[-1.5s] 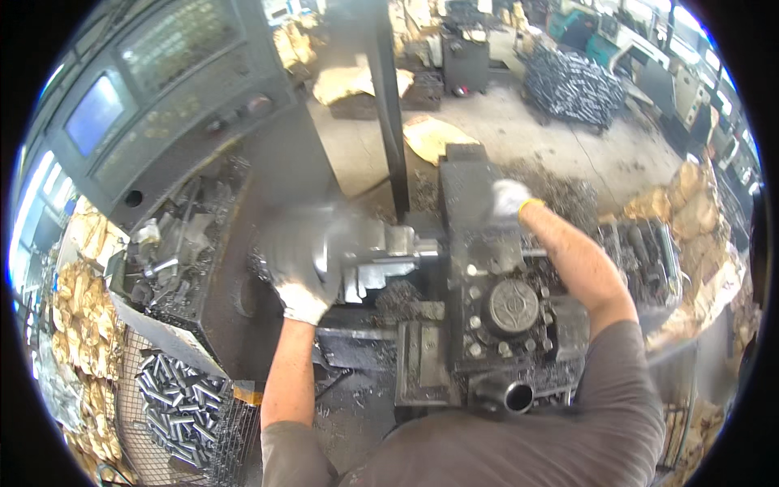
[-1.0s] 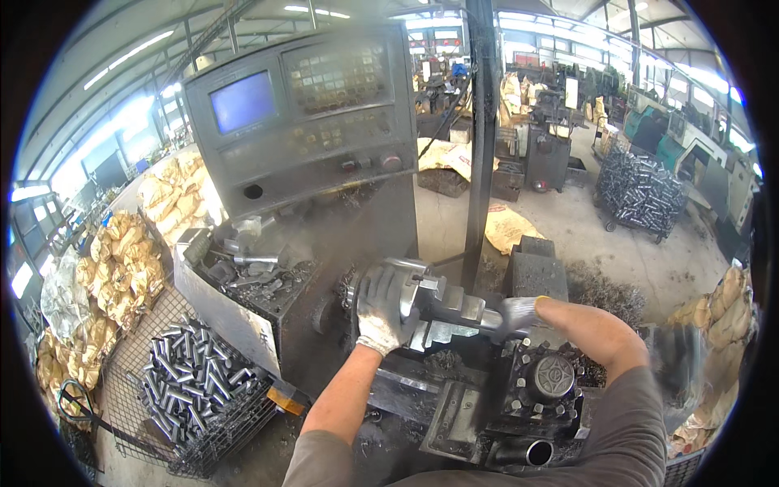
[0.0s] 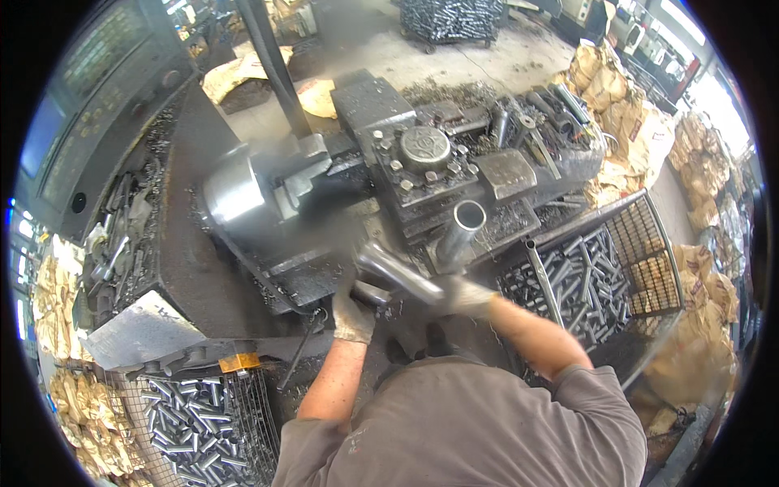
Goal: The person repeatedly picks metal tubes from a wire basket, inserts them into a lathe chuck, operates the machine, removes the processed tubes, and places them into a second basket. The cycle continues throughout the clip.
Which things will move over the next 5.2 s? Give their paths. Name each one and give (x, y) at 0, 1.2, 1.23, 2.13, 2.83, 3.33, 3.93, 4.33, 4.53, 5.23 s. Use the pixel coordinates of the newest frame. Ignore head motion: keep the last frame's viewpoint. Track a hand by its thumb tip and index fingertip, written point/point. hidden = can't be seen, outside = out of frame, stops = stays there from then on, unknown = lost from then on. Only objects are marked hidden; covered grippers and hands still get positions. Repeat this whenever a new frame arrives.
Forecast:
steel tube: (459, 236) (324, 239) (322, 233) (343, 147) (336, 147) (336, 147) hidden hidden hidden hidden
split metal sleeve half: (371, 293) (318, 242) (313, 234) hidden hidden hidden hidden hidden hidden hidden
left hand: (346, 268)/(362, 263) (285, 251)/(303, 228) (287, 238)/(299, 215) (246, 390)/(260, 383) (226, 376)/(215, 377) (168, 118)/(134, 104) (424, 482)/(425, 482) (608, 445)/(601, 440) (627, 442)/(625, 432) (546, 477)/(544, 475)
right hand: (435, 314)/(438, 300) (340, 276)/(351, 250) (332, 265)/(343, 235) (372, 162)/(375, 148) (398, 142)/(389, 128) (436, 289)/(427, 277) (379, 400)/(368, 394) outside outside outside

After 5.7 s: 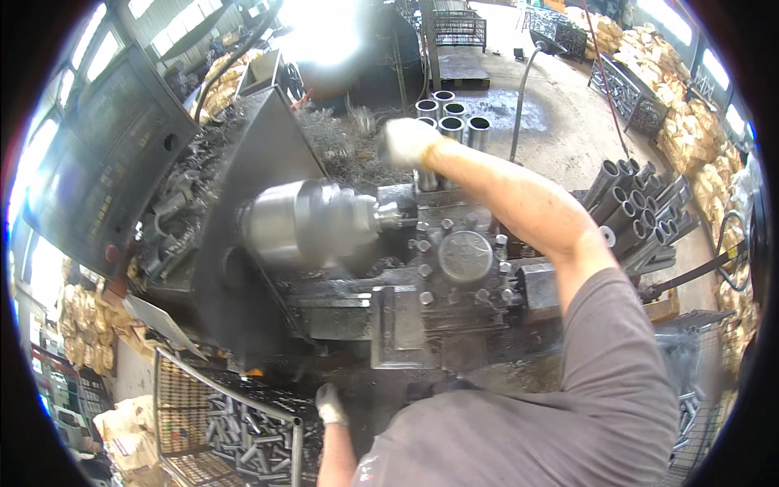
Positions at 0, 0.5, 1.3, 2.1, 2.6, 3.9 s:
steel tube: (387, 215) (381, 215) (376, 339) (473, 348) (466, 352) (466, 352)
steel tube: (477, 136) (477, 136) (477, 136) (477, 136) (471, 152) (367, 331)
split metal sleeve half: hidden hidden (379, 344) (353, 369) (364, 383) (356, 336)
split metal sleeve half: hidden hidden (390, 334) (402, 347) (402, 347) (377, 326)
left hand: (331, 387)/(333, 383) (351, 402)/(354, 401) (380, 331)/(382, 316) (327, 343)/(364, 340) (341, 372)/(360, 348) (322, 292)/(315, 259)
right hand: (378, 156)/(382, 138) (391, 239)/(391, 228) (385, 376)/(407, 351) (478, 356)/(482, 342) (472, 144)/(474, 131) (354, 375)/(370, 335)

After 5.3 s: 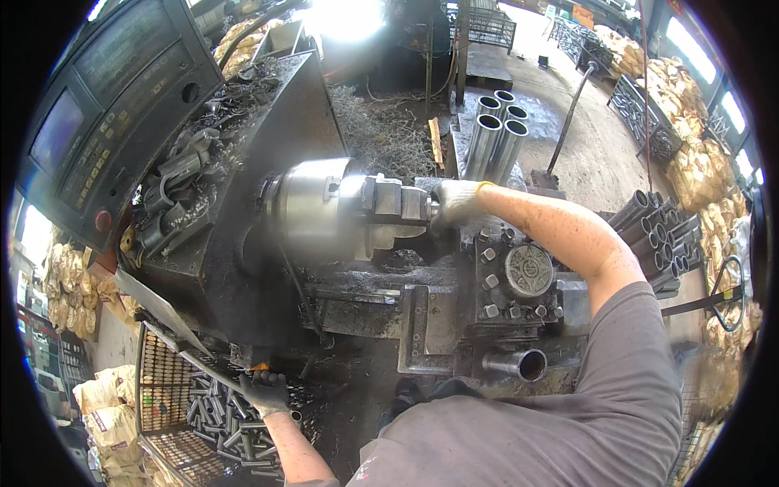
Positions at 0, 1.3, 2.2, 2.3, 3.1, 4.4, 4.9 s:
steel tube: (514, 364) (514, 364) (514, 364) (514, 364) (514, 364) outside hidden
steel tube: (431, 207) (436, 208) (437, 203) (441, 204) (465, 227) hidden hidden
left hand: (238, 371)/(257, 371) (291, 361)/(297, 362) (241, 361)/(253, 367) (238, 362)/(251, 366) (300, 353)/(290, 342) outside outside
right hand: (438, 230)/(447, 222) (448, 228)/(453, 222) (443, 220)/(446, 201) (450, 213)/(454, 184) (557, 374)/(568, 346) outside unknown

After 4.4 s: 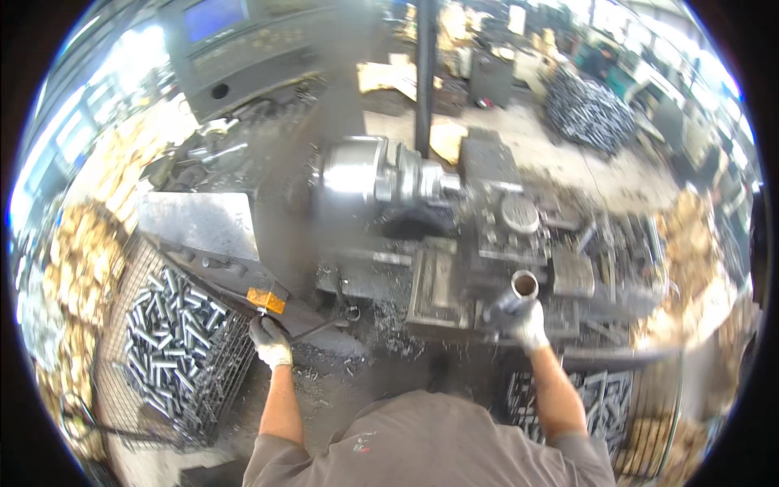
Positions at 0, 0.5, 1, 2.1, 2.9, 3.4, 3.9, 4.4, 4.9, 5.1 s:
steel tube: (448, 183) (448, 183) (448, 183) (476, 151) (496, 360) hidden hidden hidden hidden hidden
steel tube: (511, 301) (512, 296) (512, 296) (512, 296) (512, 296) (488, 303) (385, 283) (465, 160) (451, 192) (445, 193)
split metal sleeve half: hidden hidden hidden (474, 169) (401, 316) (409, 332) (372, 281) (460, 168) hidden hidden
split metal sleeve half: hidden hidden hidden (486, 163) (441, 294) (441, 294) (419, 267) (462, 156) hidden hidden
left hand: (264, 319)/(258, 318) (324, 334)/(328, 334) (344, 340)/(345, 339) (386, 166)/(373, 138) (387, 283)/(411, 295) (404, 292)/(430, 312) (355, 245)/(384, 249) (421, 134)/(409, 119) (305, 315)/(317, 315) (246, 328)/(262, 328)
right hand: (496, 313)/(506, 309) (490, 218)/(484, 201) (527, 167)/(529, 170) (496, 190)/(503, 167) (501, 400)/(510, 387) (474, 323)/(483, 297) (414, 287)/(427, 281) (493, 173)/(486, 156) (463, 210)/(457, 192) (465, 214)/(467, 202)

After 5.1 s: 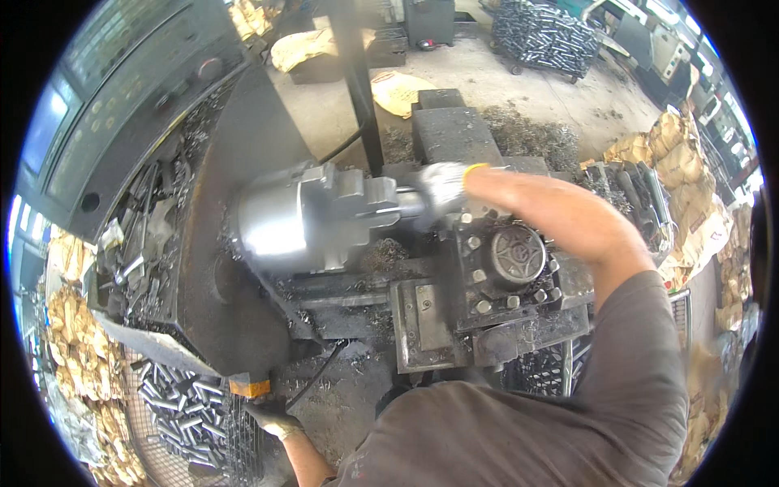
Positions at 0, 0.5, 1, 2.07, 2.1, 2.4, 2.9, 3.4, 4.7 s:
left hand: (244, 398)/(259, 392) (245, 391)/(255, 388) (193, 167)/(156, 132) outside outside outside outside (260, 471)/(265, 469) outside
right hand: (442, 227)/(440, 205) (434, 200)/(425, 166) (485, 363)/(482, 349) (364, 471)/(359, 463) (362, 476)/(357, 468) (357, 481)/(352, 474) (287, 444)/(287, 440) (232, 405)/(236, 397) (208, 455)/(210, 450)

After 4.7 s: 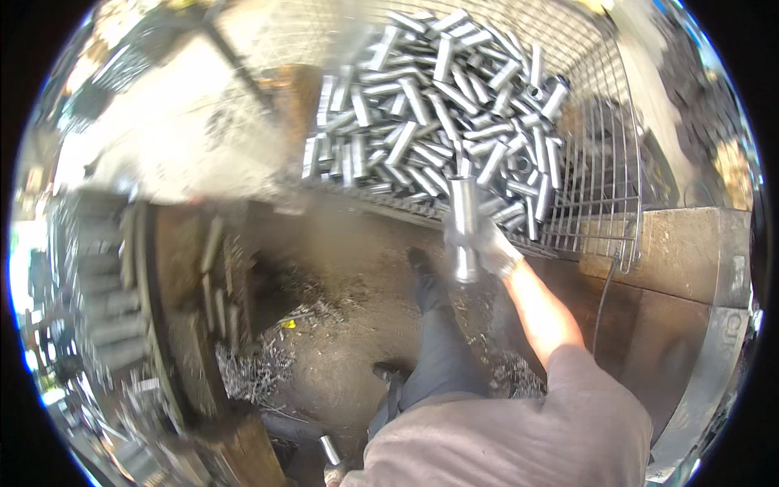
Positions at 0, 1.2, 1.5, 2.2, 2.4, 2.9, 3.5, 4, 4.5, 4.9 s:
steel tube: hidden (179, 486) (179, 486) (179, 486) (179, 486) outside outside outside outside outside
steel tube: (331, 453) outside outside outside outside outside outside outside outside outside
steel tube: (464, 229) (128, 440) stops
left hand: (349, 454)/(338, 458) outside outside outside outside outside outside outside outside outside
right hand: (454, 240)/(449, 225) (129, 444)/(118, 431) (142, 443)/(134, 431) outside outside/(160, 484) (189, 485)/(179, 471) outside outside (255, 486)/(247, 481) outside

